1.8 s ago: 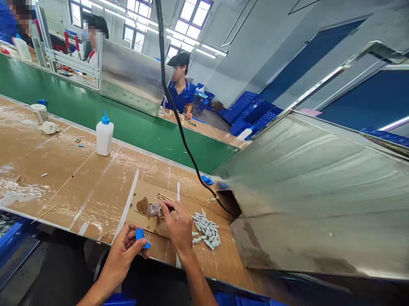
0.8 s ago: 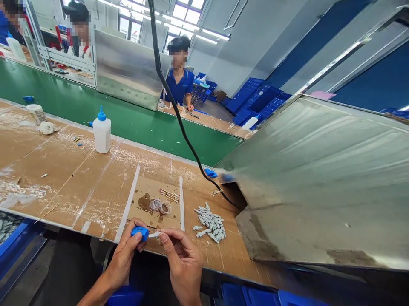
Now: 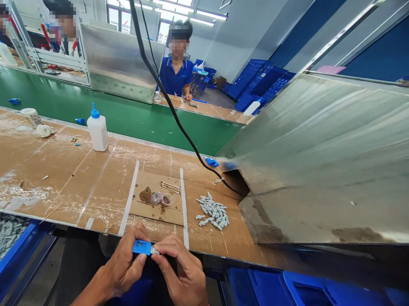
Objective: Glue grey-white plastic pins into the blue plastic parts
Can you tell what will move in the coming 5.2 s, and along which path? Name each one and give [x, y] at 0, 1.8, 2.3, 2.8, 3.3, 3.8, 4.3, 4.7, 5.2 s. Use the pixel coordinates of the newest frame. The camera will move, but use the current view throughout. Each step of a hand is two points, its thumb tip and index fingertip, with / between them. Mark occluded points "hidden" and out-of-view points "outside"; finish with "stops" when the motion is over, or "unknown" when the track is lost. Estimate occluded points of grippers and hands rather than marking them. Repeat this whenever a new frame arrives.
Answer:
blue plastic part: hidden hidden hidden hidden [195, 251] [164, 236] [158, 237] [151, 230] [136, 226]
grey-white plastic pin: hidden hidden hidden hidden hidden [202, 217] [201, 230] [186, 228] [174, 216]
right hand: [156, 255]/[154, 255] [399, 227]/[374, 221] unknown

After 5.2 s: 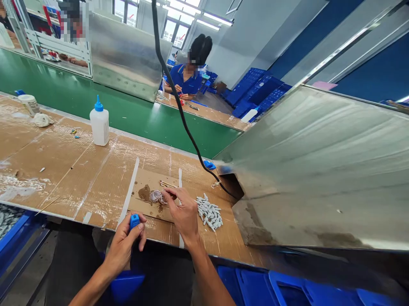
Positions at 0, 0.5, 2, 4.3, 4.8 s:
blue plastic part: [135, 222] [138, 217] [146, 242] hidden hidden
grey-white plastic pin: [174, 214] [164, 202] [156, 244] hidden hidden
left hand: [141, 221]/[145, 221] [139, 216]/[144, 216] [146, 248]/[154, 243] [126, 186]/[127, 193] [135, 202]/[136, 206]
right hand: [165, 192]/[163, 191] [168, 202]/[167, 201] [155, 248]/[154, 245] unknown

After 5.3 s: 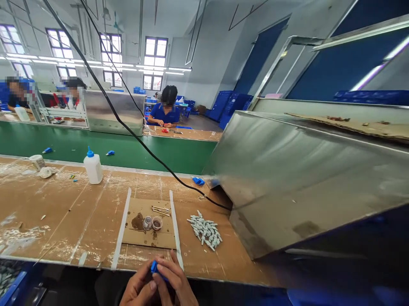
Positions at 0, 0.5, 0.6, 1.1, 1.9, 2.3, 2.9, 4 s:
blue plastic part: [155, 267] [153, 266] [151, 265] [148, 260] [136, 255] [136, 248] [128, 247] [135, 249]
grey-white plastic pin: hidden hidden hidden [197, 234] [173, 232] [151, 221] hidden [143, 244]
right hand: [160, 272]/[157, 268] [197, 244]/[196, 236] [197, 236]/[195, 232] [197, 236]/[195, 232] [176, 233]/[176, 229] [155, 218]/[153, 216] [150, 218]/[147, 216] [149, 247]/[146, 241]

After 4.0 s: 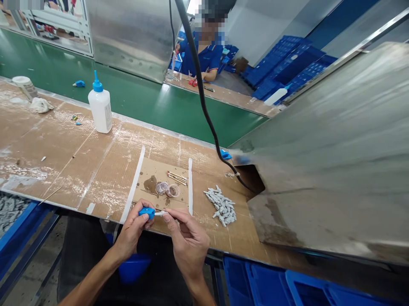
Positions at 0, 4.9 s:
left hand: [148, 211]/[152, 212] [179, 259]/[180, 234]
right hand: [166, 217]/[165, 212] [193, 249]/[183, 230]

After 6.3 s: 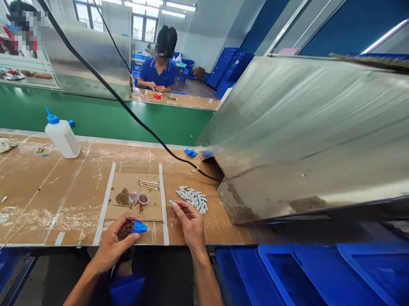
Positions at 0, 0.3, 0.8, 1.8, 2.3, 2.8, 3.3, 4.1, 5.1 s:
blue plastic part: [140, 228] [139, 224] [141, 227] [137, 224] [134, 231] [135, 233] [132, 227] [133, 231] [130, 254]
grey-white plastic pin: [173, 203] [174, 203] [175, 201] [174, 203] [147, 197] [146, 198] [146, 198] [141, 230] [141, 258]
left hand: [138, 229]/[139, 220] [138, 228]/[139, 217] [140, 233]/[141, 222] [132, 224]/[134, 211] [133, 229]/[141, 222] [133, 233]/[141, 229] [131, 227]/[139, 222] [135, 233]/[140, 230] [133, 260]/[134, 246]
right hand: [174, 204]/[173, 200] [175, 204]/[174, 200] [180, 202]/[174, 200] [178, 203]/[178, 199] [151, 196]/[150, 194] [137, 194]/[136, 193] [150, 196]/[152, 194] [147, 229]/[145, 227] [147, 261]/[142, 258]

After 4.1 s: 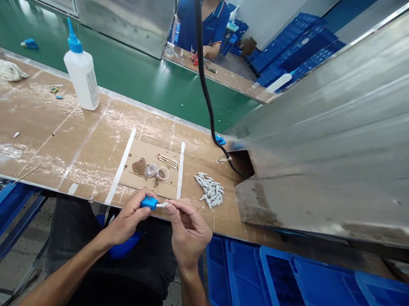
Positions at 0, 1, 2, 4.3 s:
blue plastic part: [150, 203] [148, 226] [149, 240] hidden
grey-white plastic pin: [162, 205] [163, 234] [166, 248] hidden
left hand: [152, 205]/[156, 204] [151, 232]/[155, 220] [152, 249]/[159, 236] [107, 163]/[111, 170]
right hand: [168, 206]/[168, 203] [166, 237]/[167, 236] [169, 253]/[173, 256] unknown

